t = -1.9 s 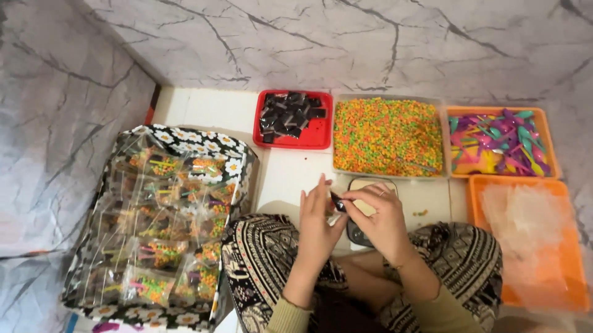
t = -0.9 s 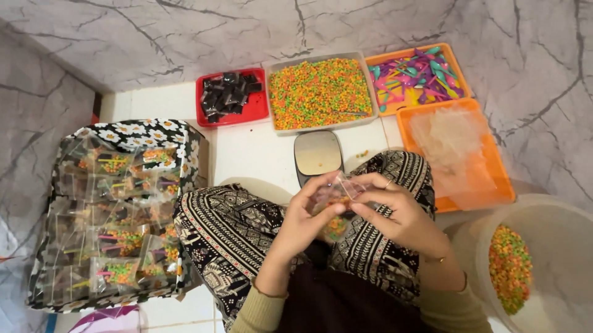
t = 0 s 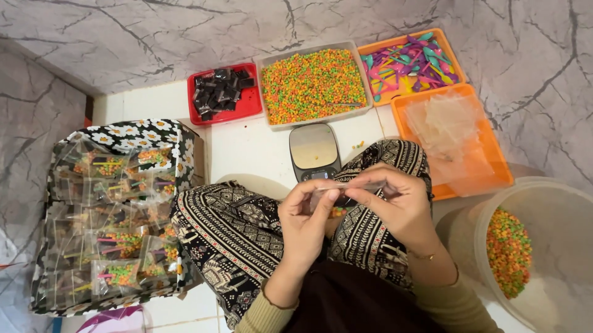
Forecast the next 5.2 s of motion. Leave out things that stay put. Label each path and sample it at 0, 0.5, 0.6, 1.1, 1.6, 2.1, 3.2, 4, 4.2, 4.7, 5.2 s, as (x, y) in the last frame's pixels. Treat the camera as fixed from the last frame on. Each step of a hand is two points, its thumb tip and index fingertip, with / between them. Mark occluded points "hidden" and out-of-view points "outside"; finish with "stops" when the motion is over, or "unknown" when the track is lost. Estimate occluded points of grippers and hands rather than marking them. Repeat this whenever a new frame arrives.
clear bag of colorful cereal: (337, 202) (334, 202) (332, 203) (278, 185) (146, 157) (161, 159) stops
small black sachet: (342, 199) (345, 201) (346, 201) (284, 173) (139, 151) (155, 155) hidden hidden hidden (147, 158) (147, 158)
clear zip bag: hidden hidden hidden hidden hidden hidden hidden (414, 108) (364, 137) (356, 150) (340, 157)
left hand: (336, 193)/(333, 186) (339, 192)/(344, 184) (339, 191)/(345, 185) (254, 174)/(261, 172) (111, 168)/(119, 161) (137, 163)/(136, 163) (265, 173)/(263, 165) (315, 178)/(315, 167) (328, 164)/(324, 150) (340, 166)/(343, 160) (357, 178)/(355, 174)
right hand: (351, 192)/(350, 184) (353, 191)/(351, 186) (352, 191)/(351, 187) (357, 179)/(356, 160) (376, 158)/(377, 152) (378, 164)/(379, 162) (449, 133)/(451, 129) (425, 121)/(420, 126) (394, 146)/(384, 142) (351, 175)/(360, 155) (358, 181)/(352, 166)

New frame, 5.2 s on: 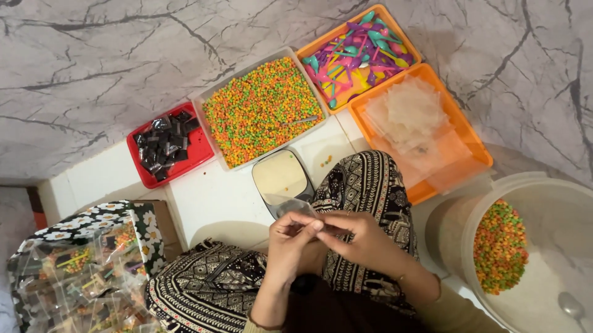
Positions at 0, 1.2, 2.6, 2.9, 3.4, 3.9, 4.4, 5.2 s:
clear zip bag: (295, 209) (316, 162) (297, 162) (291, 170) (277, 172) (225, 157) (210, 150) (232, 122)
small pink plastic spoon: hidden hidden (295, 153) (290, 165) (281, 166) (230, 154) (212, 144) (219, 129)
metal spoon: (302, 120) (302, 120) (302, 120) (302, 120) (302, 120) (297, 130) (266, 119) (240, 94)
left hand: (320, 226)/(317, 222) (335, 180)/(315, 139) (318, 172)/(287, 139) (311, 182)/(281, 148) (295, 183)/(267, 152) (242, 163)/(214, 144) (229, 151)/(194, 140) (247, 127)/(221, 112)
right hand: (319, 235)/(310, 218) (351, 122)/(349, 118) (301, 149)/(296, 139) (297, 160)/(297, 142) (289, 159)/(290, 142) (313, 126)/(315, 124) (274, 105)/(274, 114) (249, 75)/(248, 83)

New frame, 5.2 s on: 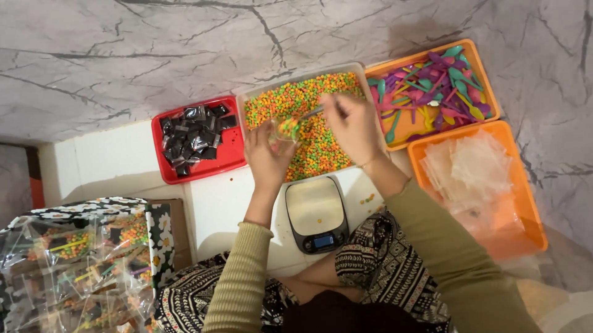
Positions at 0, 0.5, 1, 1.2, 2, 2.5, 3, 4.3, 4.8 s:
clear zip bag: (283, 136) (265, 140) (272, 145) (282, 141) (275, 145) (282, 148) (271, 150) (288, 174) (306, 219)
metal spoon: (308, 115) (317, 116) (324, 114) (312, 116) (324, 150) (323, 124) (334, 149) (344, 161) (345, 159)
left hand: (298, 146)/(273, 123) (281, 144)/(257, 129) (287, 153)/(262, 129) (297, 150)/(273, 126) (285, 154)/(265, 134) (295, 159)/(272, 134) (283, 148)/(271, 141) (309, 184)/(274, 163) (329, 246)/(289, 217)
right hand: (326, 99)/(321, 106) (335, 112)/(329, 118) (353, 97)/(345, 107) (334, 98)/(327, 108) (343, 137)/(336, 144) (350, 106)/(341, 117) (348, 137)/(346, 149) (360, 165)/(364, 159) (316, 238)/(312, 230)

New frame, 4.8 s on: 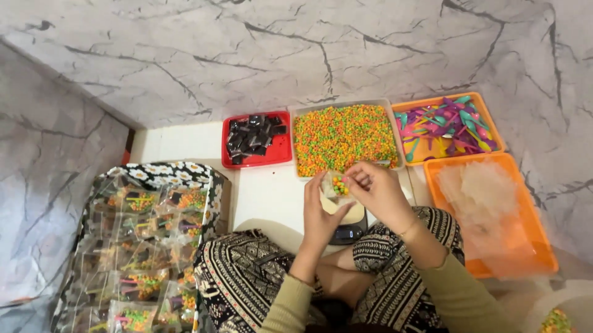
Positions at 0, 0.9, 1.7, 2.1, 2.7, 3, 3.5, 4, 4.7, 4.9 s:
clear zip bag: (336, 187) (338, 207) (337, 192) (337, 192) (337, 192) (337, 192) (342, 209) (295, 197) (288, 190) (289, 194)
left hand: (353, 206)/(326, 174) (315, 215)/(318, 207) (306, 233)/(286, 224) (307, 233)/(287, 224) (308, 234)/(288, 224) (308, 236)/(288, 223) (341, 241)/(313, 200) (308, 209)/(284, 184) (298, 200)/(279, 178) (299, 201)/(278, 180)
right hand: (346, 181)/(344, 174) (360, 210)/(360, 206) (368, 199)/(367, 192) (381, 196)/(376, 187) (372, 196)/(372, 191) (359, 196)/(363, 194) (348, 211)/(348, 207) (308, 164)/(307, 162) (288, 134)/(287, 137) (280, 132)/(282, 126)

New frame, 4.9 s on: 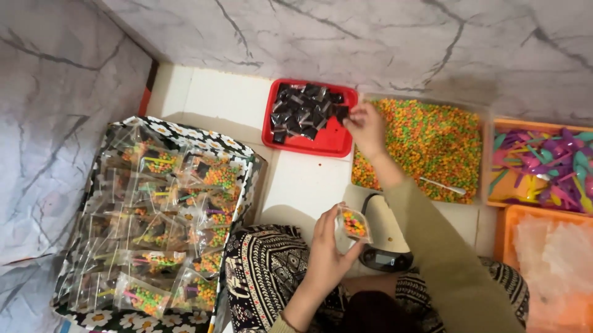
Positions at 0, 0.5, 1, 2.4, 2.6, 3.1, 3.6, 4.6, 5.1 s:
clear zip bag: (353, 227) (367, 268) outside outside outside outside outside outside outside
small black sachet: (341, 114) (385, 281) outside outside outside outside outside outside outside
left hand: (364, 240)/(342, 204) (381, 276)/(357, 236) outside outside outside outside outside outside outside
right hand: (345, 120)/(350, 114) (383, 266)/(380, 252) outside outside outside outside outside outside outside

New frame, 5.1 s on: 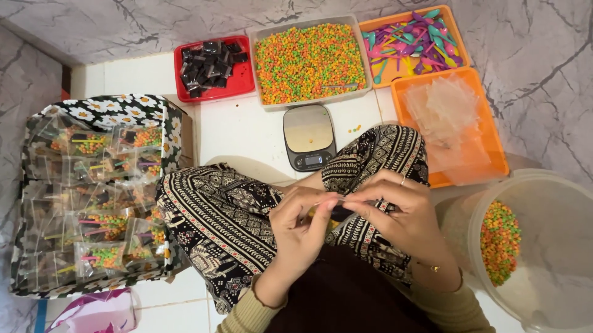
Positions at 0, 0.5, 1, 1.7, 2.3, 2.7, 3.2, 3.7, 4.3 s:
clear zip bag: (339, 211) (311, 200) (290, 202) (129, 143) (121, 150) hidden hidden hidden hidden
small black sachet: (340, 212) (315, 202) (291, 193) (125, 137) (114, 141) hidden hidden hidden hidden
left hand: (333, 200)/(336, 196) (323, 194)/(327, 186) (293, 183)/(296, 177) (123, 137)/(128, 139) (171, 119)/(166, 111) (258, 149)/(259, 140) (245, 152)/(244, 151) (254, 167)/(254, 162) (319, 151)/(319, 145)
right hand: (347, 205)/(347, 201) (344, 192)/(340, 187) (325, 186)/(320, 172) (373, 157)/(374, 143) (364, 155)/(364, 145) (429, 132)/(429, 129) (427, 119)/(444, 113) (433, 109)/(427, 110) (390, 133)/(380, 128)

